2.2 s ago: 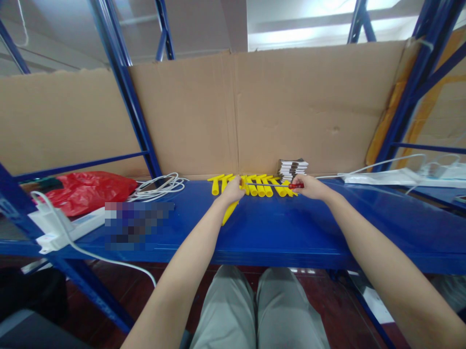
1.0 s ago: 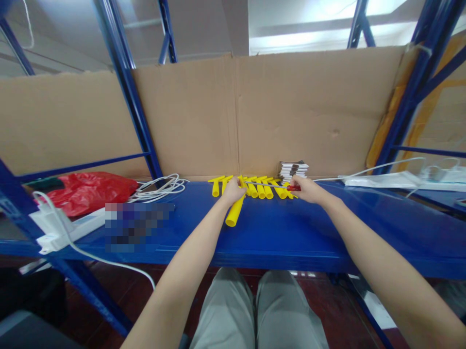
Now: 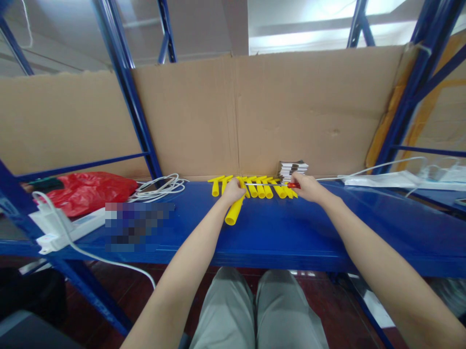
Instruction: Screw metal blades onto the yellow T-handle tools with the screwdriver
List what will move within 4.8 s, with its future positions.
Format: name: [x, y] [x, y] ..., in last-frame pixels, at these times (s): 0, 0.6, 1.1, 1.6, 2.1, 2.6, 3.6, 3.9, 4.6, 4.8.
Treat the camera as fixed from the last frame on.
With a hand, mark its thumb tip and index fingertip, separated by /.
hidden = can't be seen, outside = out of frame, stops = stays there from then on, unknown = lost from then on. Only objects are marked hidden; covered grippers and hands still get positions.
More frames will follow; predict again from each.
right hand: [293, 186]/[292, 185] [293, 187]/[293, 186] [294, 187]/[292, 186] [295, 190]/[293, 187] [295, 193]/[295, 194] [293, 195]/[294, 197] stops

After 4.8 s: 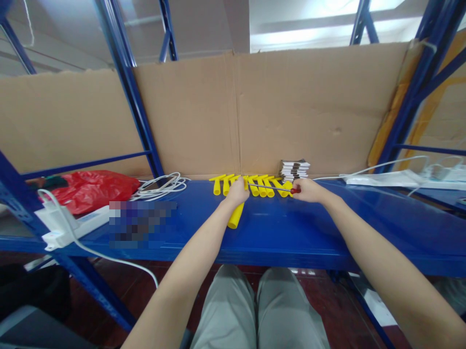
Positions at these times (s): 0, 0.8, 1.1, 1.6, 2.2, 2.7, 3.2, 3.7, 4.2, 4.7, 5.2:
red-handled screwdriver: [282, 189] [283, 189] [283, 189] [283, 189] [283, 190] [283, 190] [283, 191] [283, 192] [284, 196] [283, 203] [282, 200]
yellow T-handle tool: [239, 204] [240, 204] [240, 204] [240, 204] [240, 204] [239, 203] [239, 203] [240, 203] [240, 203] [240, 202] [248, 205]
left hand: [245, 190]/[245, 184] [246, 190]/[246, 185] [246, 190]/[246, 184] [245, 190]/[245, 184] [245, 190]/[245, 184] [245, 190]/[245, 184] [245, 190]/[245, 184] [246, 190]/[246, 184] [244, 189]/[245, 183] [247, 186]/[249, 179] [261, 191]/[264, 186]
right hand: [293, 194]/[294, 194] [295, 194]/[296, 193] [295, 194]/[297, 196] [295, 194]/[297, 196] [294, 196]/[296, 198] [292, 198]/[296, 199] [291, 198]/[296, 200] [291, 199]/[297, 201] [295, 201]/[299, 201] [289, 206]/[289, 205] [275, 199]/[272, 196]

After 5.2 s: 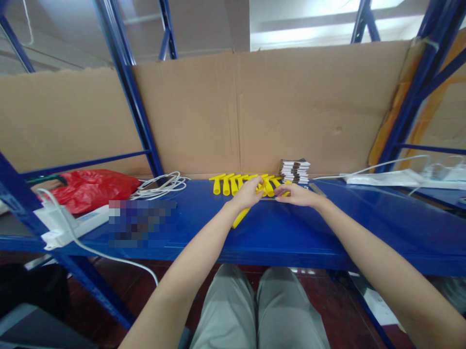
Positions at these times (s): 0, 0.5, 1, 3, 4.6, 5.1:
yellow T-handle tool: [248, 205] [254, 204] [254, 205] [249, 204] [293, 191] [298, 191]
left hand: [261, 191]/[264, 185] [265, 193]/[270, 190] [268, 193]/[272, 188] [262, 190]/[264, 185] [301, 180]/[306, 179] [306, 182]/[313, 181]
right hand: [275, 199]/[272, 196] [270, 191]/[272, 193] [273, 191]/[275, 192] [309, 190]/[309, 192] [316, 197]/[312, 196] [314, 191]/[315, 190]

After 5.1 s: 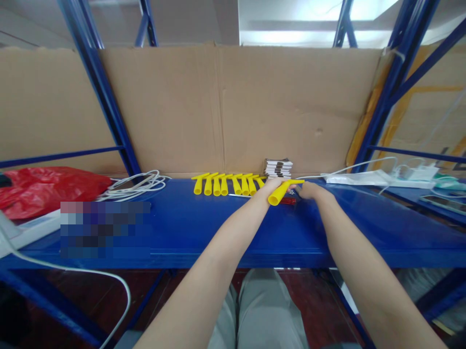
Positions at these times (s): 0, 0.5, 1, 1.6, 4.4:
yellow T-handle tool: [281, 191] [280, 191] [269, 191] [245, 191] [241, 201]
left hand: [288, 181]/[295, 181] [286, 182]/[293, 182] [275, 179]/[279, 177] [259, 179]/[260, 170] [253, 197]/[263, 192]
right hand: [297, 191]/[298, 190] [298, 194]/[294, 192] [294, 194]/[290, 199] [289, 195]/[284, 199] unknown

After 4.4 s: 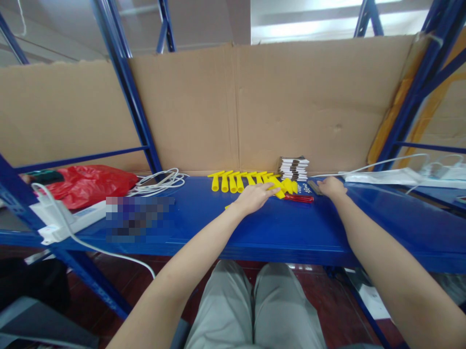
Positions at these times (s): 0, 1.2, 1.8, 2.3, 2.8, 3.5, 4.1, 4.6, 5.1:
yellow T-handle tool: [256, 198] [254, 194] [254, 194] [252, 194] [252, 194] [254, 193] [270, 188] [285, 182] [252, 160]
left hand: [269, 194]/[278, 189] [265, 193]/[281, 186] [266, 188]/[268, 188] [265, 189]/[267, 187] [265, 190]/[268, 187] [268, 192]/[274, 190] [269, 192]/[276, 182] [269, 197]/[272, 184] [237, 172]/[237, 164]

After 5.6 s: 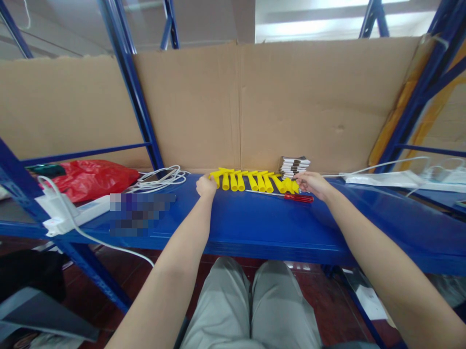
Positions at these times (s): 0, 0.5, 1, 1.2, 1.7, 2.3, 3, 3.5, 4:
yellow T-handle tool: [216, 174] [216, 175] [219, 174] [217, 176] [217, 176] [216, 175] [219, 159] [221, 147] [233, 166]
left hand: [212, 177]/[210, 174] [214, 179]/[209, 173] [223, 175]/[220, 164] [241, 172]/[246, 170] [196, 180]/[182, 171] [216, 182]/[210, 175] unknown
right hand: [292, 177]/[293, 178] [290, 181]/[292, 182] [296, 181]/[295, 182] [297, 182]/[294, 184] [295, 178]/[292, 180] [298, 176]/[295, 178] [298, 176]/[295, 178] [299, 177]/[295, 179] [290, 187]/[288, 189]

